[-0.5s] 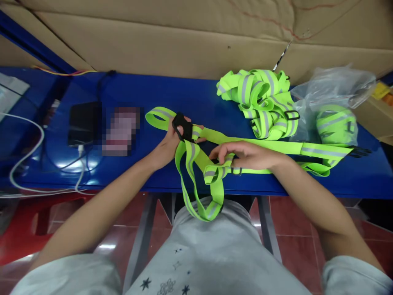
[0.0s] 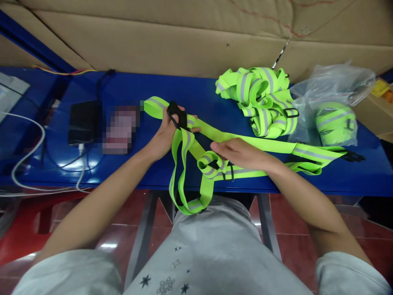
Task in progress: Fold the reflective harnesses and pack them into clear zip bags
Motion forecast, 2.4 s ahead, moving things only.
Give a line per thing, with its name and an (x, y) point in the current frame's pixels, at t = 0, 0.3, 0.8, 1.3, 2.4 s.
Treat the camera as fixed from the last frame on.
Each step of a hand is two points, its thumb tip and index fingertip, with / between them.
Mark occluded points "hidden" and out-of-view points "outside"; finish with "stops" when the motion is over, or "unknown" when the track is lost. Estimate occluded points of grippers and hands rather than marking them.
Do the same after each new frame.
left hand: (176, 113)/(182, 111) (175, 110)/(181, 108) (169, 109)/(173, 108) (199, 117)/(203, 116) (184, 108)/(197, 115)
right hand: (208, 147)/(224, 161) (216, 161)/(227, 162) (229, 135)/(219, 132) (228, 140)/(222, 128) (220, 156)/(221, 153)

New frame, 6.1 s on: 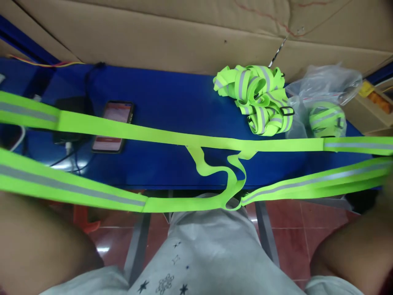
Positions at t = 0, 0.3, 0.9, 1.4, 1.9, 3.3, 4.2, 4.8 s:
neon green reflective harness: hidden (220, 159) (215, 154) (215, 153) (220, 150) (217, 137) (215, 134) (213, 129)

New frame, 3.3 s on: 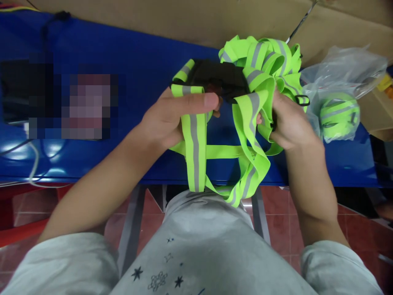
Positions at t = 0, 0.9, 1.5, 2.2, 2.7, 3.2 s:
neon green reflective harness: (224, 127) (225, 123) (221, 116) (225, 129) (176, 110) hidden
left hand: (222, 94)/(217, 100) (221, 79)/(202, 111) (219, 76)/(235, 84) (240, 122)/(236, 110) unknown
right hand: (259, 88)/(250, 108) (265, 79)/(241, 110) (240, 100)/(235, 104) (222, 130)/(230, 124) (233, 198)/(217, 190) (273, 121)/(253, 99)

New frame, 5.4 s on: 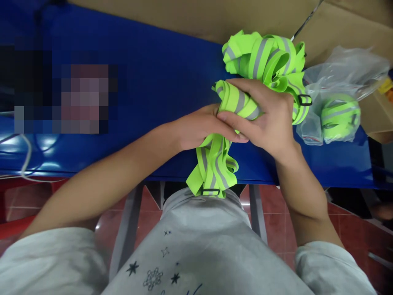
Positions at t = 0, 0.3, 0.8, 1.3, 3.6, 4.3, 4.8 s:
neon green reflective harness: (226, 127) (247, 121) (242, 129) (226, 134) (253, 90) (235, 103) (232, 107)
left hand: (245, 142)/(246, 130) (242, 156)/(259, 147) (248, 160)/(252, 164) (248, 145)/(252, 152) unknown
right hand: (218, 113)/(220, 87) (274, 57)/(265, 66) (251, 74)/(234, 103) (218, 135)/(215, 87) (243, 88)/(261, 58) (257, 72)/(245, 66) (221, 114)/(227, 74)

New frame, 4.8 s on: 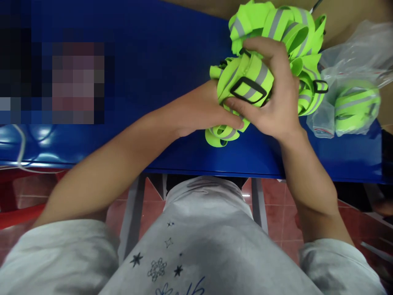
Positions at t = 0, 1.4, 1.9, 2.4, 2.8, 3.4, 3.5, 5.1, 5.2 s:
neon green reflective harness: (241, 92) (262, 59) (273, 40) (264, 48) (268, 50) (271, 47) (272, 52) (227, 65) (230, 60)
left hand: (247, 127)/(252, 103) (240, 68)/(242, 47) (254, 72)/(236, 47) (217, 49)/(206, 58) (253, 55)/(219, 63) (236, 61)/outside (236, 82)/(248, 28) (255, 67)/(225, 24) (256, 64)/(226, 20)

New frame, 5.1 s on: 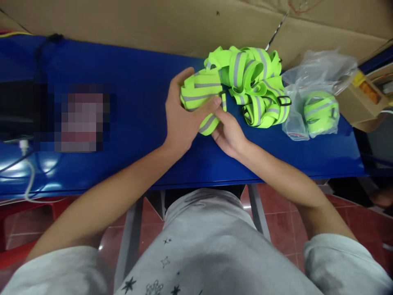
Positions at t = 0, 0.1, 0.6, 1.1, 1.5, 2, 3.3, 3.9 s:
neon green reflective harness: (203, 97) (203, 94) (210, 95) (200, 95) (208, 95) (244, 142) (240, 139) (236, 129)
clear plastic zip bag: (299, 98) (299, 98) (299, 98) (299, 98) (299, 98) (299, 98) (286, 113) (263, 96)
left hand: (222, 98)/(197, 71) (220, 96)/(196, 69) (226, 98)/(202, 60) (218, 97)/(197, 74) (224, 101)/(209, 87) (251, 164)/(244, 118) (247, 164)/(237, 128) (246, 148)/(228, 113)
right hand: (212, 95)/(202, 107) (208, 94)/(201, 103) (218, 91)/(216, 92) (215, 93)/(205, 95) (222, 87)/(204, 77) (304, 134)/(306, 131) (250, 159)/(245, 155) (253, 147)/(252, 144)

